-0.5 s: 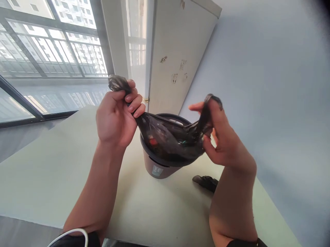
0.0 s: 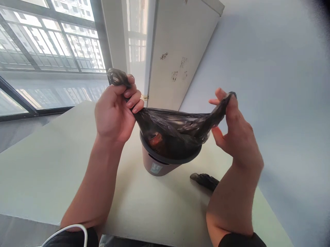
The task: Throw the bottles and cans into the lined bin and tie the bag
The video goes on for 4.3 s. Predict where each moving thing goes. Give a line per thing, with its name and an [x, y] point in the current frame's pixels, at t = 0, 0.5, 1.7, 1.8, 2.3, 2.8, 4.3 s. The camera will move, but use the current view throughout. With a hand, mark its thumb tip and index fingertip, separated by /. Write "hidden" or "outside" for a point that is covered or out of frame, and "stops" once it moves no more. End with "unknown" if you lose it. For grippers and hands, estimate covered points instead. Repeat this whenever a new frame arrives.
black trash bag with cans inside: [172, 132] [163, 143] [173, 141] [173, 141] [174, 129] [179, 135] [180, 140]
left hand: [129, 78]/[127, 79] [135, 79]/[133, 81] [179, 111]/[179, 113] [176, 109]/[175, 111] [169, 106]/[169, 105] [192, 130]/[191, 133] [172, 115]/[179, 124]

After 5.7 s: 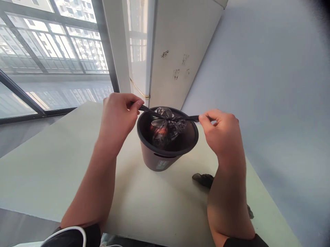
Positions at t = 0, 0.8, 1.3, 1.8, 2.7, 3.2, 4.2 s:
black trash bag with cans inside: [167, 128] [171, 135] [239, 143] [301, 149] [230, 168] [232, 184] [232, 184]
brown plastic bin: [165, 148] [165, 148] [163, 155] [166, 142] [166, 141] [171, 143] [171, 143]
empty black bin liner: [205, 180] [205, 180] [205, 180] [205, 180] [205, 180] [229, 204] [230, 197]
right hand: [198, 114]/[203, 129] [172, 124]/[172, 131] unknown

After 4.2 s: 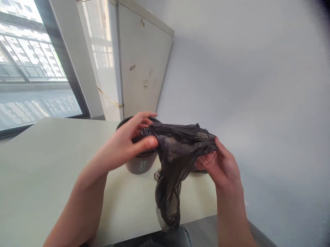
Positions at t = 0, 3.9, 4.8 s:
brown plastic bin: [139, 159] [111, 155] [137, 155]
empty black bin liner: [174, 158] [123, 135] [143, 134]
left hand: [162, 141]/[161, 122] [101, 110]/[106, 110] [120, 146]/[123, 136]

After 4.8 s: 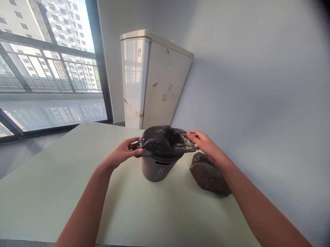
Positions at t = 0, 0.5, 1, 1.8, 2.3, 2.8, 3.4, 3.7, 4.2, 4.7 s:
brown plastic bin: [159, 161] [159, 161] [159, 161] [159, 161] [159, 161] [159, 161] [175, 140] [197, 135] [210, 138] [210, 138]
empty black bin liner: [164, 142] [161, 144] [162, 150] [161, 156] [160, 156] [159, 155] [174, 134] [197, 130] [213, 136] [213, 136]
left hand: [145, 150]/[146, 142] [146, 165]/[148, 148] [145, 168]/[146, 154] [140, 170]/[144, 149] [128, 149]/[135, 147] [132, 148]/[136, 148] [132, 147]/[135, 147] [133, 148]/[136, 148] [134, 148]/[137, 148] [137, 150]/[139, 151]
right hand: [184, 133]/[185, 135] [181, 146]/[182, 141] [186, 153]/[189, 162] [177, 147]/[175, 150] unknown

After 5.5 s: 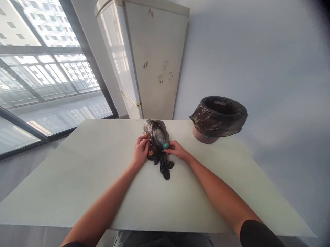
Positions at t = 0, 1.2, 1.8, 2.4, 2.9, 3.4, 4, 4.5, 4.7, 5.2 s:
left hand: [149, 141]/[150, 141] [135, 136]/[137, 139] [141, 139]/[142, 142] [130, 135]/[133, 134] [130, 135]/[134, 138] [136, 137]/[135, 136] [132, 135]/[135, 140] [131, 135]/[132, 143] [129, 136]/[132, 141] [162, 156]/[168, 159]
right hand: [163, 150]/[166, 150] [179, 135]/[177, 138] [164, 148]/[165, 146] [186, 129]/[180, 132] [174, 138]/[174, 128] [174, 137]/[181, 139] [176, 135]/[178, 137] stops

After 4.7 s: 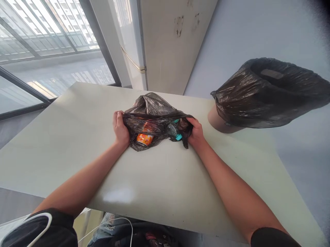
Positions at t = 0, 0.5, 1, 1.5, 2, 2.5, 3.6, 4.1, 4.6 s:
black trash bag with cans inside: [156, 121] [158, 117] [156, 116] [163, 129] [157, 123] [158, 122] [159, 117] [159, 120] [159, 128]
clear plastic bottle with teal cap: [173, 131] [173, 131] [175, 128] [163, 114] [78, 103] [77, 98] stops
clear plastic bottle with teal cap: [174, 120] [174, 120] [174, 120] [174, 120] [174, 120] [174, 120] hidden [181, 133] [42, 139]
left hand: [120, 110]/[125, 117] [163, 143]/[170, 147] [169, 129]/[178, 127] [164, 117]/[153, 92] [82, 100]/[58, 89] [85, 104]/[54, 95] [168, 119]/[172, 118] [178, 140]/[189, 129] [10, 129]/[2, 124]
right hand: [185, 118]/[188, 121] [186, 118]/[187, 119] [188, 115]/[187, 115] [187, 115]/[183, 113] [185, 116]/[184, 115] [191, 113]/[185, 113] [194, 113]/[187, 112] [195, 110]/[189, 111] [191, 113]/[186, 114]

